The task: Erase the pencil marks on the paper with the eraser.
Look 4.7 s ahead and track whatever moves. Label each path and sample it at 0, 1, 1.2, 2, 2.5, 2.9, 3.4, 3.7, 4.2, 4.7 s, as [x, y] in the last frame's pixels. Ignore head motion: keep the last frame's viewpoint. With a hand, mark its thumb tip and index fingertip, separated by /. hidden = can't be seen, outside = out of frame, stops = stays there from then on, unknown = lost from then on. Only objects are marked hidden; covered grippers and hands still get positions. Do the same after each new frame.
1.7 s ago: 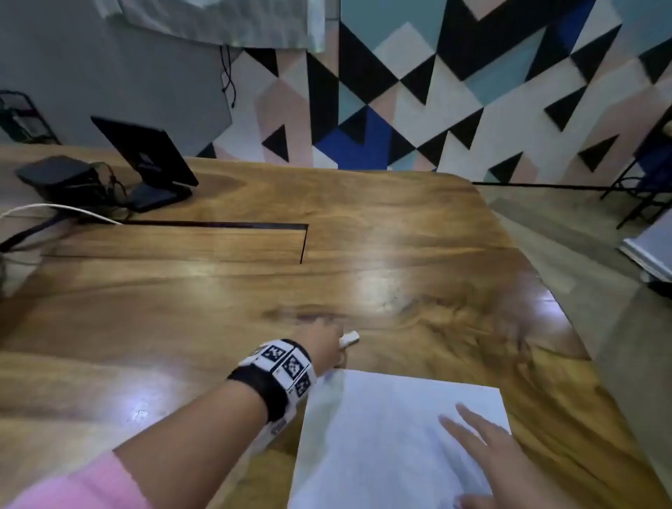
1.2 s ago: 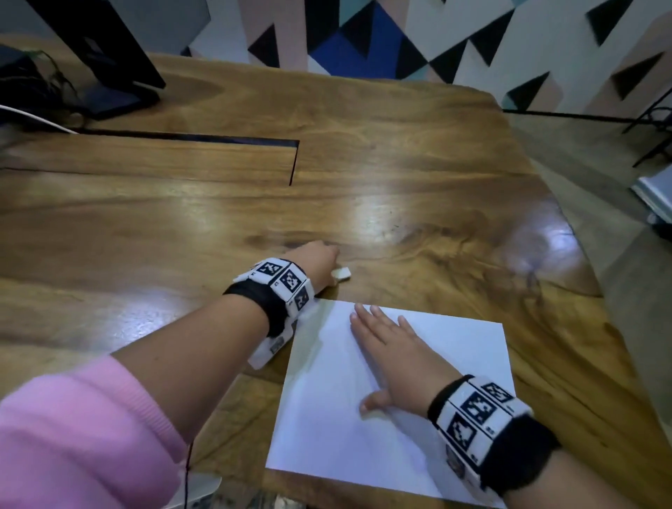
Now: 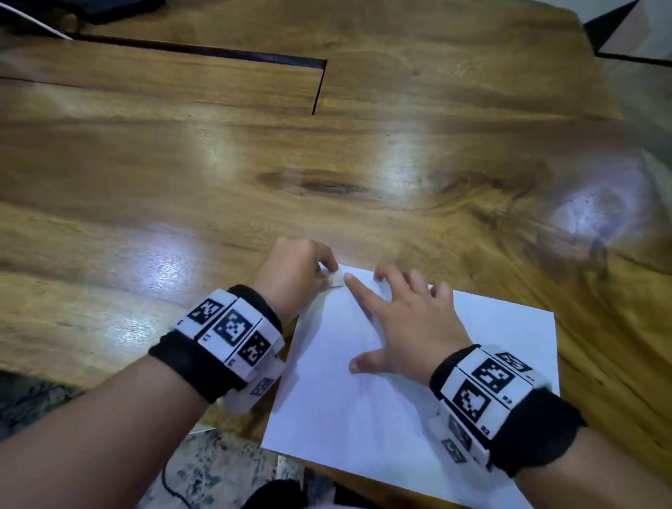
small white eraser: [334, 280] [329, 290] [324, 313] [309, 356] [308, 368] [307, 368] [303, 363] [332, 296] [322, 365] [336, 355]
left hand: [337, 272]/[338, 264] [330, 288]/[334, 281] [325, 314]/[331, 304] [315, 360]/[315, 350] [309, 367]/[313, 359] [307, 372]/[309, 366] [302, 365]/[300, 367] [337, 299]/[334, 291] [321, 368]/[327, 360] [334, 355]/[332, 352]
right hand: [345, 362]/[346, 267] [338, 365]/[348, 268] [338, 366]/[348, 269] [337, 366]/[347, 268] [337, 365]/[349, 268] [338, 365]/[348, 268] [337, 365]/[349, 268] [338, 365]/[348, 268] [359, 367]/[368, 270] [349, 372]/[370, 274]

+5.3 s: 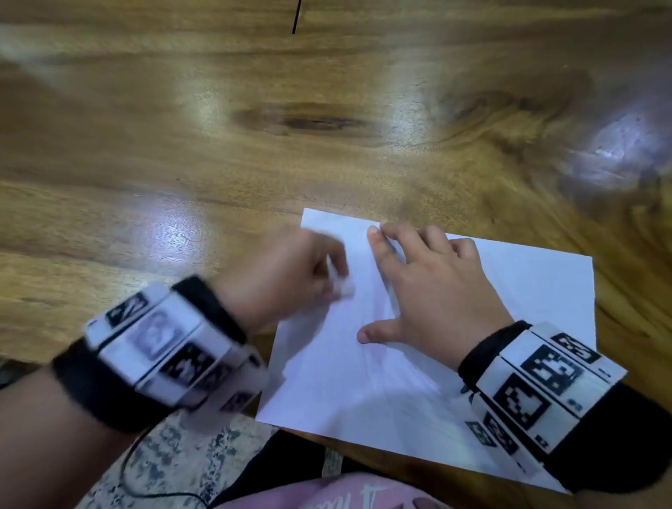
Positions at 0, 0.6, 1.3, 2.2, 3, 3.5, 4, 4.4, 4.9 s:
small white eraser: [342, 287] [350, 254] [344, 276] [325, 293] [311, 328] [311, 355] [307, 335] [303, 377] [318, 365]
left hand: [345, 290]/[346, 279] [355, 253]/[351, 255] [350, 280]/[352, 269] [338, 292]/[328, 290] [323, 327]/[322, 310] [319, 355]/[319, 345] [322, 338]/[315, 324] [309, 372]/[310, 364] [333, 369]/[319, 361]
right hand: [353, 343]/[377, 237] [350, 334]/[369, 221] [350, 334]/[369, 220] [356, 346]/[355, 232] stops

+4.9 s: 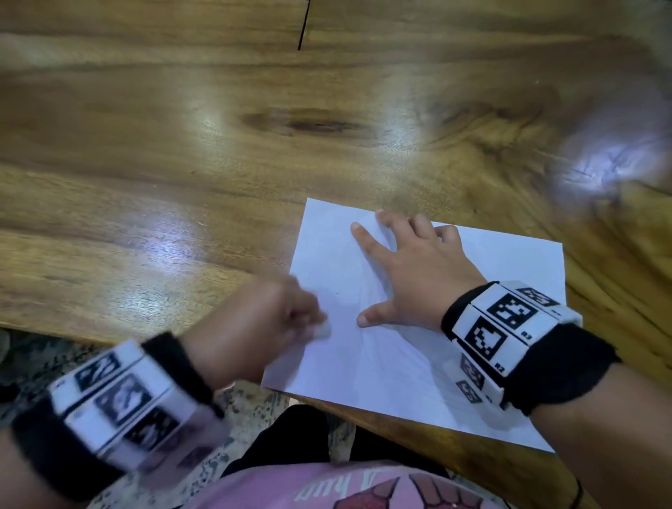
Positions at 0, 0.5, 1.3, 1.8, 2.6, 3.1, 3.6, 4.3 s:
small white eraser: [319, 330] [328, 311] [316, 364] [301, 353] [324, 371] [331, 377] [329, 382] [306, 333]
left hand: [334, 330]/[320, 330] [341, 313]/[333, 305] [327, 365]/[315, 372] [309, 353]/[307, 348] [326, 373]/[327, 372] [334, 380]/[339, 381] [335, 378]/[330, 380] [315, 336]/[305, 334]

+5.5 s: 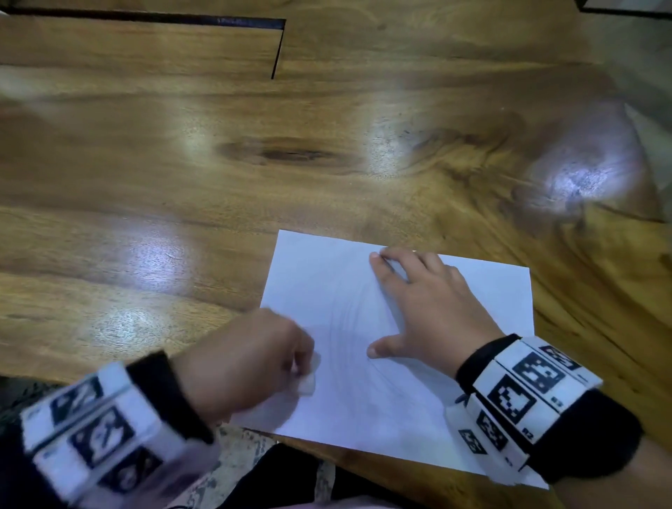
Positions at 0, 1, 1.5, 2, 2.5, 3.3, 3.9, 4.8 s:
small white eraser: [306, 384] [330, 326] [324, 346] [327, 363] [342, 325] [346, 347] [365, 295] [364, 273]
left hand: [304, 367]/[310, 367] [340, 324]/[316, 329] [327, 336]/[325, 338] [334, 351]/[328, 355] [344, 320]/[344, 319] [342, 350]/[332, 356] [367, 290]/[368, 291] [363, 267]/[365, 268]

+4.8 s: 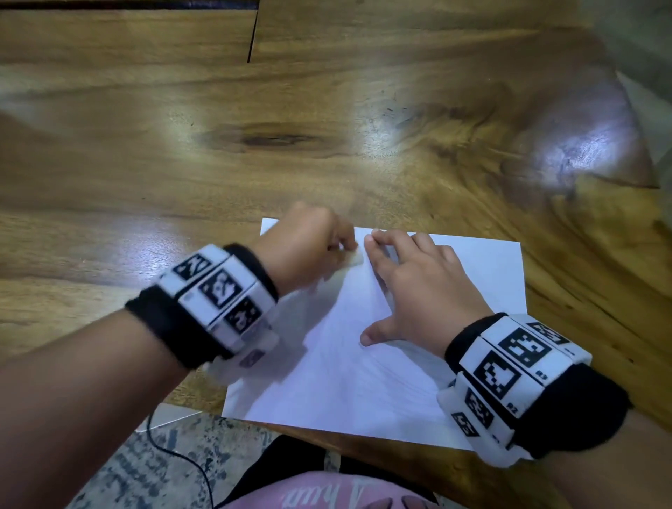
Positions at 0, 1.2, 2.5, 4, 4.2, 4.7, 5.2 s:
small white eraser: [352, 257] [348, 266] [325, 313] [342, 405] [345, 345] [324, 337] [329, 357]
left hand: [350, 251]/[353, 252] [349, 265]/[354, 259] [336, 319]/[328, 309] [348, 402]/[352, 401] [341, 350]/[345, 345] [334, 347]/[324, 341] [332, 361]/[330, 358]

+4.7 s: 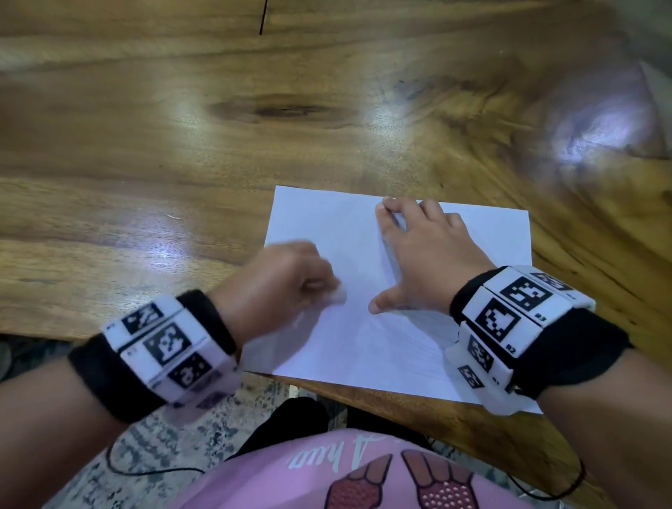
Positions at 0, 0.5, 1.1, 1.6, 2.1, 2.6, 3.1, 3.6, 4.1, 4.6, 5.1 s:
small white eraser: [336, 295] [340, 314] [340, 291] [352, 289] [367, 224] [377, 240] [371, 205] [389, 235] [382, 252] [375, 278] [376, 300]
left hand: [346, 302]/[335, 300] [343, 316]/[341, 316] [342, 294]/[332, 295] [350, 292]/[346, 294] [364, 222]/[369, 212] [385, 239]/[377, 237] [376, 206]/[375, 199] [395, 228]/[395, 226] [384, 244]/[379, 252] [379, 279]/[370, 285] [378, 302]/[375, 307]
right hand: [363, 309]/[376, 203] [363, 309]/[376, 202] [362, 309]/[375, 202] [367, 309]/[378, 202] [386, 300]/[404, 199] stops

